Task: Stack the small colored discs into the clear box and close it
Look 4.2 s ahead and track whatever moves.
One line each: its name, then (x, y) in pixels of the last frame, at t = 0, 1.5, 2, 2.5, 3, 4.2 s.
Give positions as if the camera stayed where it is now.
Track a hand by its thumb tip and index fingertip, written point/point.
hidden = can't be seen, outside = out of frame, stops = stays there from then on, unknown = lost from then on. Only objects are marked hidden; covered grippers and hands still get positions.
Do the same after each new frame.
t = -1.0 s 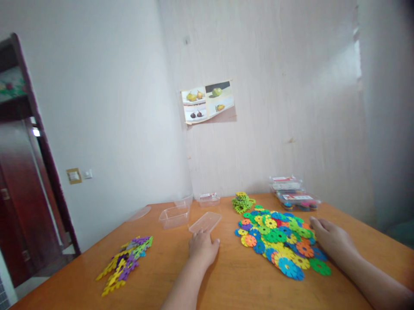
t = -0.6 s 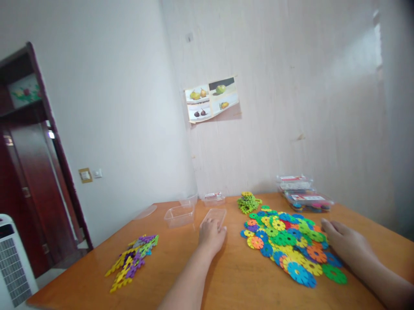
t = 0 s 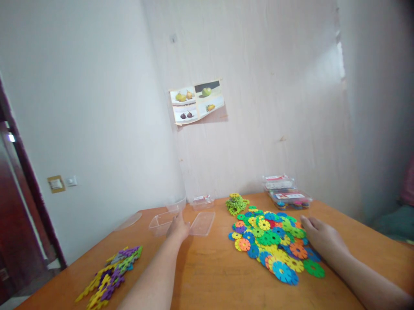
right hand: (302, 219)/(303, 227) (303, 220)/(306, 230) (304, 221)/(307, 229) (307, 220)/(309, 227) (275, 227)/(279, 233) (195, 265)/(196, 252)

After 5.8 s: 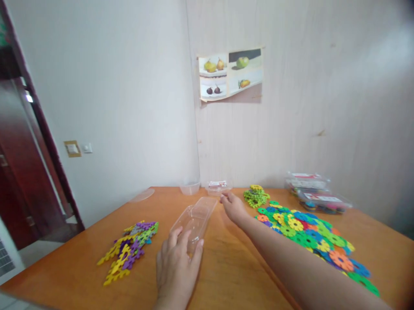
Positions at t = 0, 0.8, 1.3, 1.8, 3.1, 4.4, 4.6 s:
clear rectangular plastic box: (190, 226) (186, 219) stops
pile of green square pieces: (256, 196) (256, 196) (248, 200) hidden (232, 229) stops
yellow square lattice piece: hidden hidden hidden hidden (232, 218) (215, 242) (215, 254)
left hand: (198, 243)/(191, 233) (193, 234)/(188, 228) (193, 234)/(189, 229) (193, 233)/(189, 229) (185, 231)/(183, 223) (220, 247)/(216, 228) (220, 260)/(214, 238)

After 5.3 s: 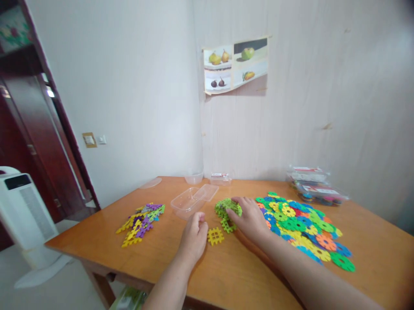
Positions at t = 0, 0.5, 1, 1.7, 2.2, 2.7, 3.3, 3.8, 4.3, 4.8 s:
green square lattice piece: (234, 207) (216, 235) (213, 239) hidden hidden hidden hidden hidden hidden hidden
green square lattice piece: hidden hidden (226, 227) (217, 237) hidden hidden hidden hidden hidden hidden
green square lattice piece: hidden hidden hidden (235, 210) (216, 235) (217, 235) hidden hidden hidden hidden
green square lattice piece: hidden hidden hidden hidden hidden (235, 211) (216, 234) (217, 235) hidden hidden
green square lattice piece: hidden hidden hidden hidden hidden hidden hidden (235, 211) (220, 230) (216, 234)
left hand: (204, 223)/(206, 218) (203, 222)/(205, 218) (204, 224)/(206, 219) (205, 223)/(206, 219) (205, 224)/(207, 219) (206, 224)/(208, 220) (204, 223)/(207, 220) (206, 222)/(209, 221) (204, 218)/(208, 222) (206, 219)/(208, 226)
right hand: (230, 211)/(232, 204) (216, 246)/(224, 237) (217, 231)/(223, 221) (231, 212)/(231, 206) (215, 246)/(221, 239) (232, 210)/(236, 206) (217, 240)/(220, 233) (231, 212)/(236, 208) (223, 238)/(219, 221) (233, 214)/(234, 203)

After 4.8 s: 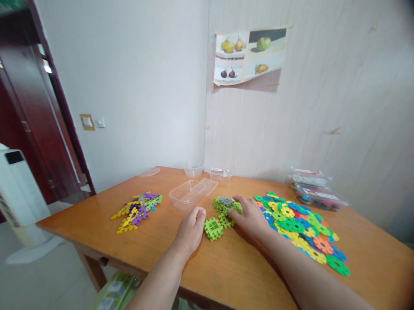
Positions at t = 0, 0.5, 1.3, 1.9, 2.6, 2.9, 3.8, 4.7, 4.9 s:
gray square lattice piece: (226, 201) (226, 201) (226, 201) (226, 201) (225, 200) (224, 197) (214, 226) stops
green square lattice piece: hidden hidden hidden hidden hidden hidden hidden (233, 204) (223, 215)
right hand: (232, 209)/(234, 199) (231, 205)/(232, 201) (229, 203)/(229, 202) (237, 213)/(236, 204) (225, 203)/(224, 192) (223, 203)/(223, 192) (239, 214)/(234, 200) (233, 210)/(230, 201) (227, 228)/(217, 209)

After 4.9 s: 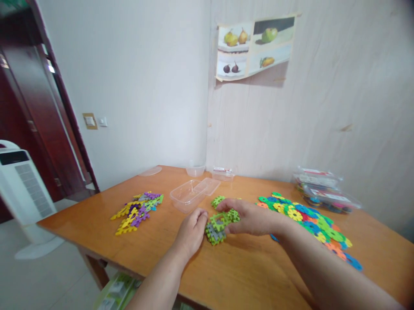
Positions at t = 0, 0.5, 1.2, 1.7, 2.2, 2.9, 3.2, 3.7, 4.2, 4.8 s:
green square lattice piece: (226, 218) (218, 228) (215, 228) (216, 228) (216, 228) hidden hidden hidden hidden hidden
stack of green square pieces: hidden hidden (216, 232) (216, 231) (216, 231) (199, 231) (188, 228) stops
green square lattice piece: hidden hidden hidden hidden hidden hidden hidden (235, 214) (230, 218) (205, 230)
left hand: (207, 214)/(209, 219) (206, 215)/(209, 219) (217, 224)/(210, 209) (207, 211)/(210, 210) (205, 210)/(209, 209) (193, 211)/(195, 218) (184, 213)/(189, 218) (185, 211)/(190, 210) (178, 210)/(185, 210) (179, 211)/(186, 212)
right hand: (230, 231)/(219, 211) (225, 242)/(212, 226) (245, 223)/(239, 210) (236, 224)/(227, 211) (232, 222)/(228, 217) (218, 246)/(214, 241) (203, 245)/(199, 239) (237, 223)/(239, 216) (230, 224)/(230, 214) (231, 225)/(224, 213)

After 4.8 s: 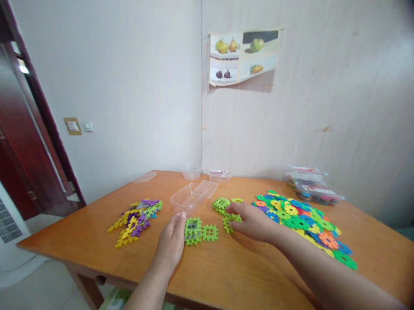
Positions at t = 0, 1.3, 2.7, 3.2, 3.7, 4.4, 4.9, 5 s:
green square lattice piece: (233, 219) (214, 229) (212, 230) (212, 231) (212, 231) hidden hidden hidden
green square lattice piece: hidden hidden hidden (223, 202) (215, 221) (212, 229) stops
green square lattice piece: hidden hidden hidden hidden hidden (241, 209) (235, 214) (220, 219)
right hand: (235, 225)/(227, 214) (218, 239)/(214, 229) (218, 236)/(211, 222) (224, 210)/(222, 198) (224, 224)/(215, 209) (246, 216)/(239, 206) (233, 223)/(228, 211) (227, 228)/(221, 215)

